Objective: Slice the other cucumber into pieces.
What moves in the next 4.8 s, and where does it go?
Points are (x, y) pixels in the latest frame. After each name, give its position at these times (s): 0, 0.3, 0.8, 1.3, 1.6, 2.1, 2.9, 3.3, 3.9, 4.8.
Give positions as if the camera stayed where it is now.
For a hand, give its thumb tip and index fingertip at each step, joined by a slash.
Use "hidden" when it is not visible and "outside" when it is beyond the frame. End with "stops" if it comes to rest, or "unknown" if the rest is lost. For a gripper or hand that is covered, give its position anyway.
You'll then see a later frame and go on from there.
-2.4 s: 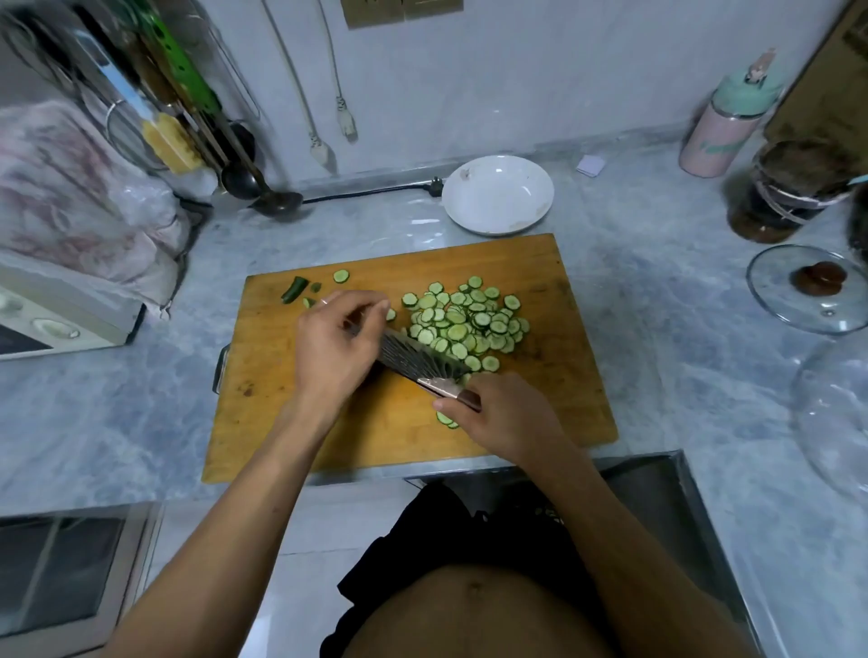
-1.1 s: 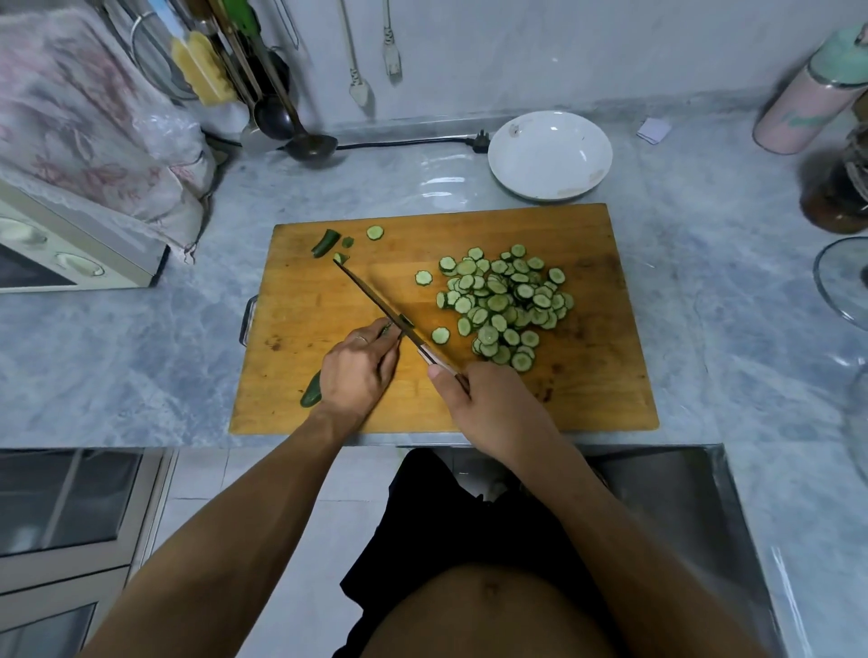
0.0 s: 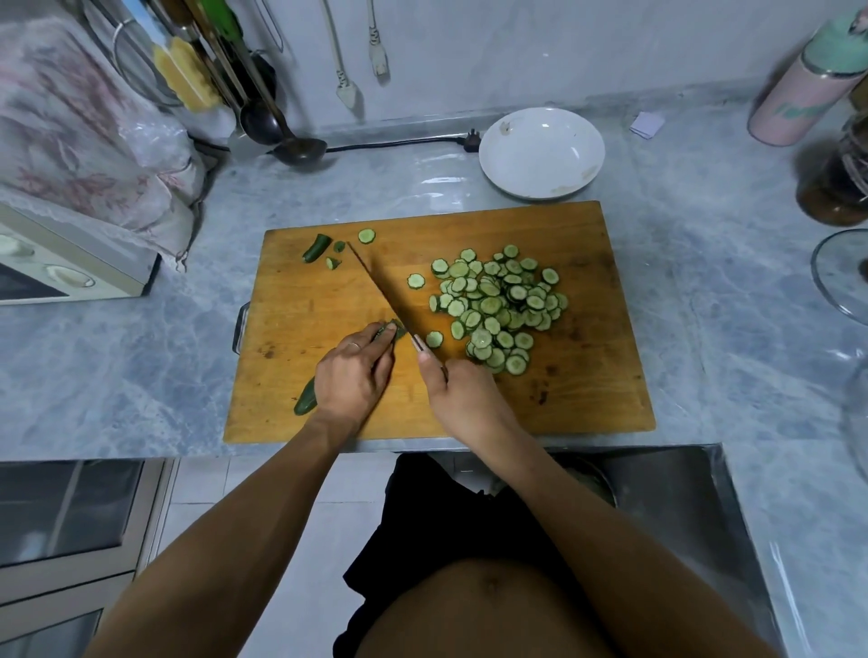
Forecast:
kitchen cleaver: (391, 303) (409, 296) (378, 319) (382, 308) (410, 295) (379, 320) (413, 295) (386, 321) (380, 326) (375, 316)
right hand: (422, 349)/(442, 396) (439, 341)/(470, 387) (418, 364)/(448, 407) (410, 352)/(434, 396) (435, 346)/(458, 395) (418, 369)/(447, 414) (437, 342)/(454, 395) (424, 370)/(453, 418) (420, 376)/(449, 418) (403, 361)/(426, 402)

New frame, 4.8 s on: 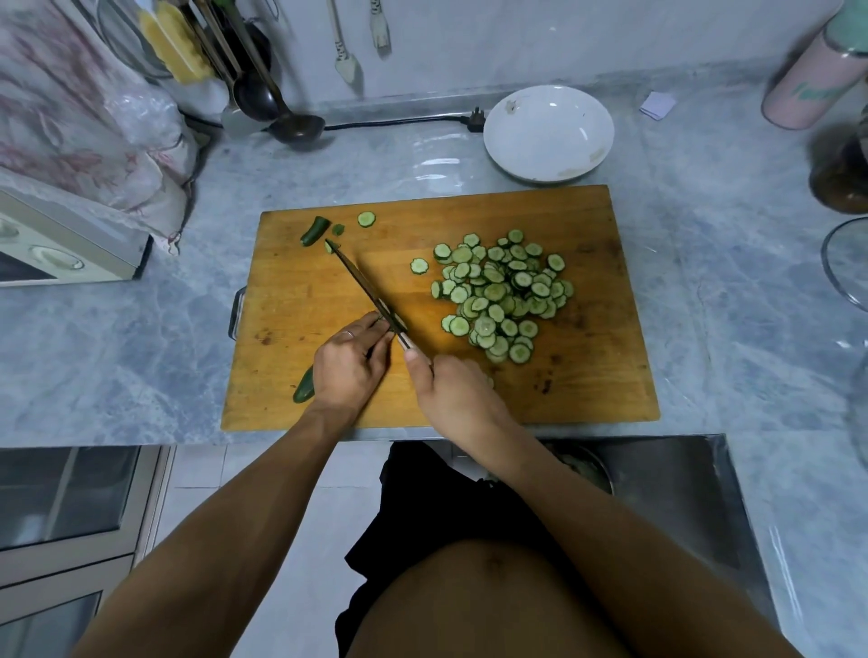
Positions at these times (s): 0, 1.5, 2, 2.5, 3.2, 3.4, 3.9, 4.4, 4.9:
kitchen cleaver: (378, 301) (383, 303) (421, 293) (384, 319) (405, 292) (423, 283) (433, 344) (456, 338) (475, 336)
left hand: (386, 336)/(386, 327) (383, 341)/(384, 328) (387, 342)/(385, 323) (385, 338)/(385, 334) (388, 343)/(388, 327) (383, 340)/(386, 323) (422, 334)/(435, 331) (438, 319)/(444, 300) (442, 298)/(480, 296)
right hand: (407, 348)/(430, 390) (410, 348)/(429, 396) (450, 342)/(470, 397) (419, 368)/(450, 418) (429, 337)/(447, 391) (450, 330)/(479, 379) (453, 380)/(496, 383) (477, 387)/(519, 383) (496, 385)/(538, 383)

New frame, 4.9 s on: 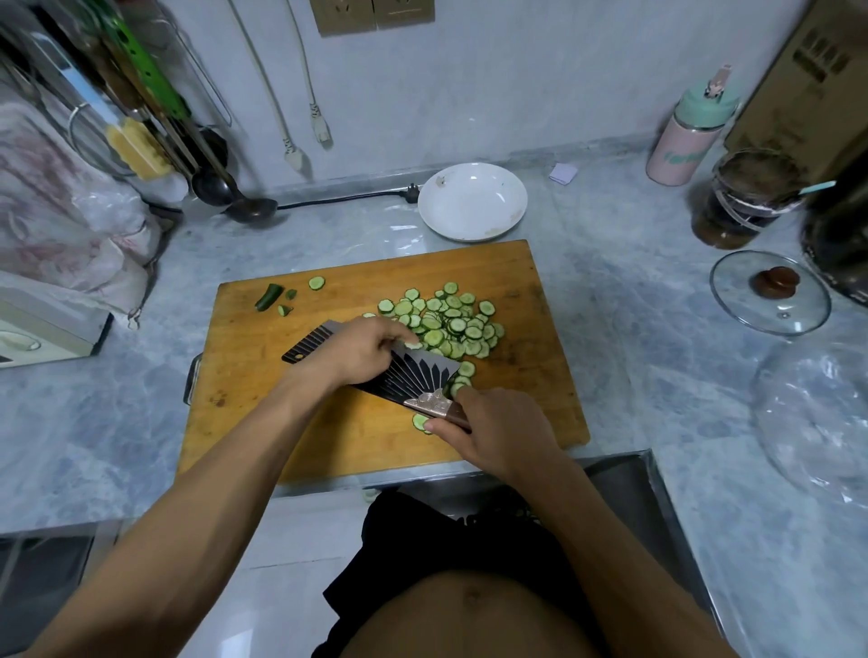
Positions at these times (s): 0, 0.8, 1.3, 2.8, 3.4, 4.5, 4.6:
kitchen cleaver: (404, 377) (385, 344) (307, 373) (287, 364) (293, 366) (311, 356) (324, 354)
dark green cucumber: (263, 410) (263, 410) (255, 404) (243, 392) (250, 403) stops
left hand: (379, 348)/(415, 343) (300, 359)/(318, 337) (306, 398)/(308, 377) (305, 377)/(309, 367) (304, 385)/(315, 377) (312, 393)/(316, 376) (311, 396)/(315, 373)
right hand: (425, 420)/(465, 415) (425, 391)/(464, 425) (348, 410)/(386, 454) (315, 412)/(336, 465) (324, 415)/(343, 469) (335, 402)/(339, 455) (347, 403)/(352, 457)

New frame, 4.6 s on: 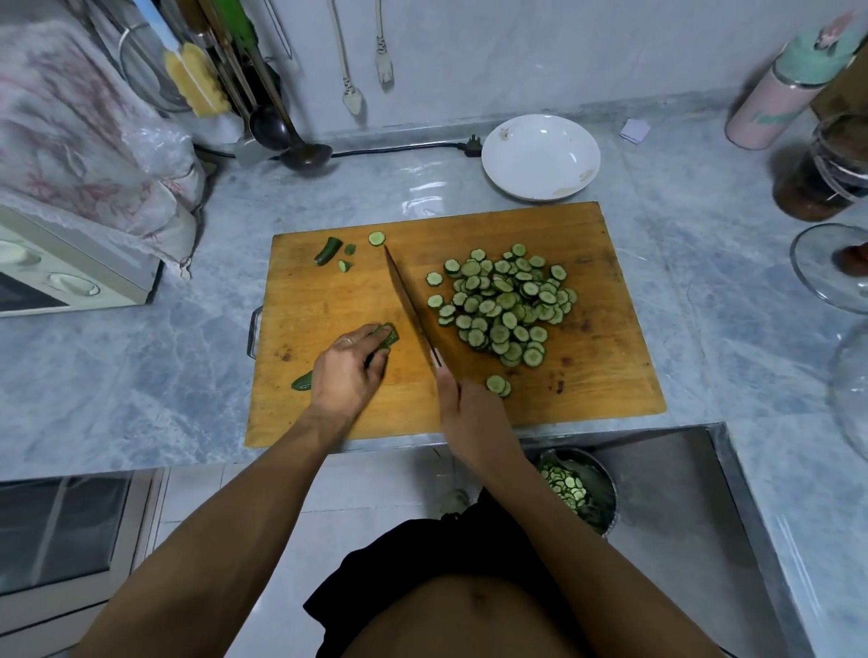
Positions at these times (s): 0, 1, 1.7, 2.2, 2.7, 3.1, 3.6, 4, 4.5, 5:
kitchen cleaver: (414, 313) (399, 342) (432, 325) (398, 352) (394, 338) (433, 314) (400, 346) (398, 342) (413, 320) (391, 348)
left hand: (383, 355)/(386, 332) (387, 366)/(394, 351) stops
right hand: (438, 364)/(441, 417) (432, 391)/(447, 447) (457, 373)/(458, 423) (435, 402)/(454, 459) (421, 379)/(434, 433) (459, 363)/(465, 414) (435, 399)/(459, 448) (433, 390)/(453, 439) (442, 365)/(450, 417) (431, 395)/(454, 444)

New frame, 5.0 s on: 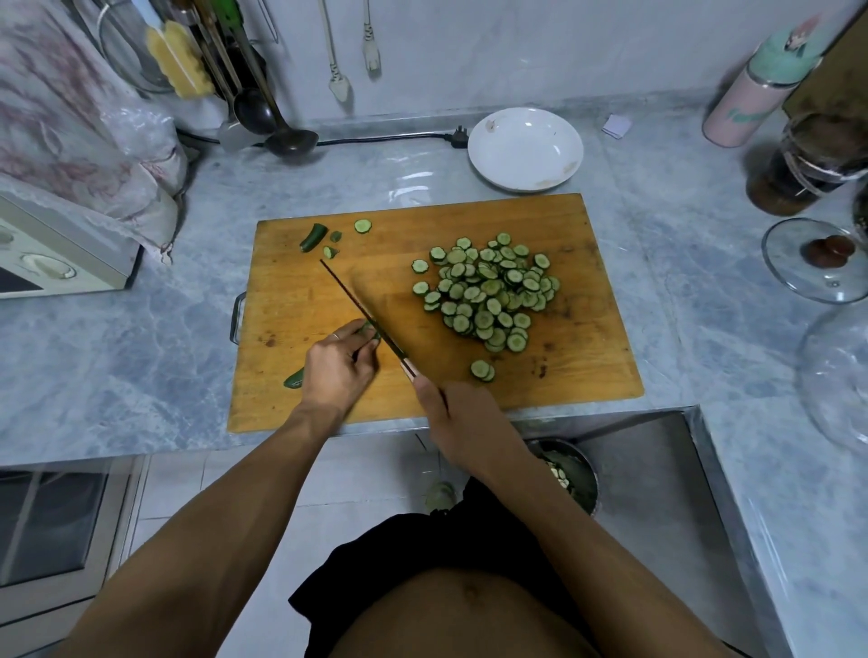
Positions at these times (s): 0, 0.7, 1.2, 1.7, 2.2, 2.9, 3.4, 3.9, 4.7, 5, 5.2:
kitchen cleaver: (376, 327) (379, 312) (379, 334) (380, 324) (370, 315) (374, 328) (369, 320) (363, 316) (412, 304) (380, 335) (371, 341)
left hand: (367, 346)/(372, 336) (369, 349)/(374, 333) (369, 346)/(372, 337) (366, 349)/(370, 336) (369, 347)/(368, 332) (365, 347)/(367, 331) (365, 350)/(366, 333) (363, 349)/(366, 334) (359, 350)/(365, 331) (359, 372)/(363, 347) (362, 363)/(361, 346)
right hand: (415, 374)/(437, 422) (411, 354)/(425, 407) (419, 380)/(442, 427) (424, 365)/(448, 422) (404, 359)/(421, 411) (415, 374)/(443, 425) (407, 350)/(428, 410) (400, 348)/(409, 395) (446, 335)/(463, 396) (419, 377)/(452, 428) (412, 384)/(446, 437)

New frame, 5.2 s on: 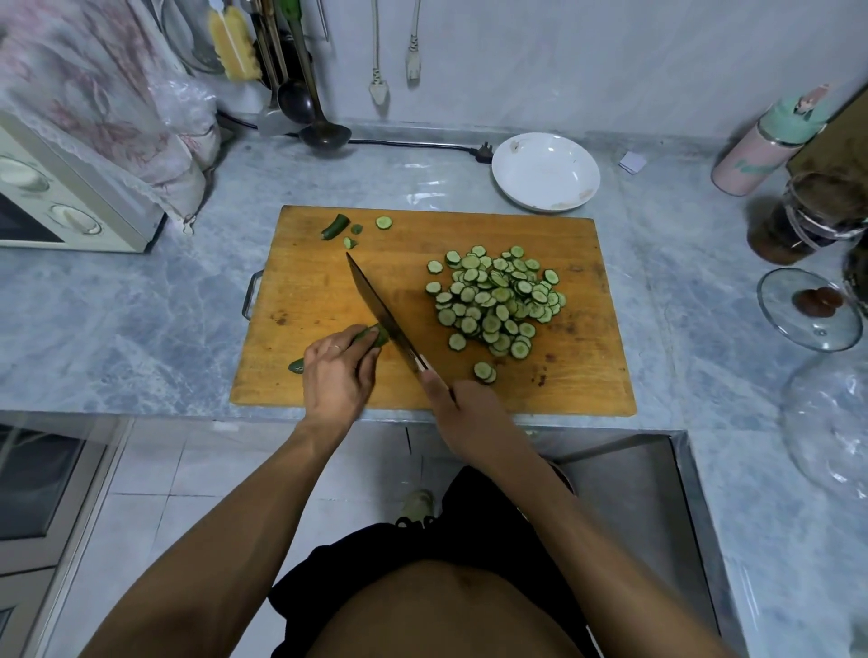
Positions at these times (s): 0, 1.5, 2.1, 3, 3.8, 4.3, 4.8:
kitchen cleaver: (389, 323) (375, 309) (381, 317) (382, 311) (370, 310) (365, 307) (381, 312)
right hand: (423, 369)/(449, 424) (407, 359)/(424, 416) (411, 360)/(425, 420) (409, 352)/(416, 407) (402, 354)/(412, 412) (393, 342)/(399, 403) (408, 346)/(411, 403)

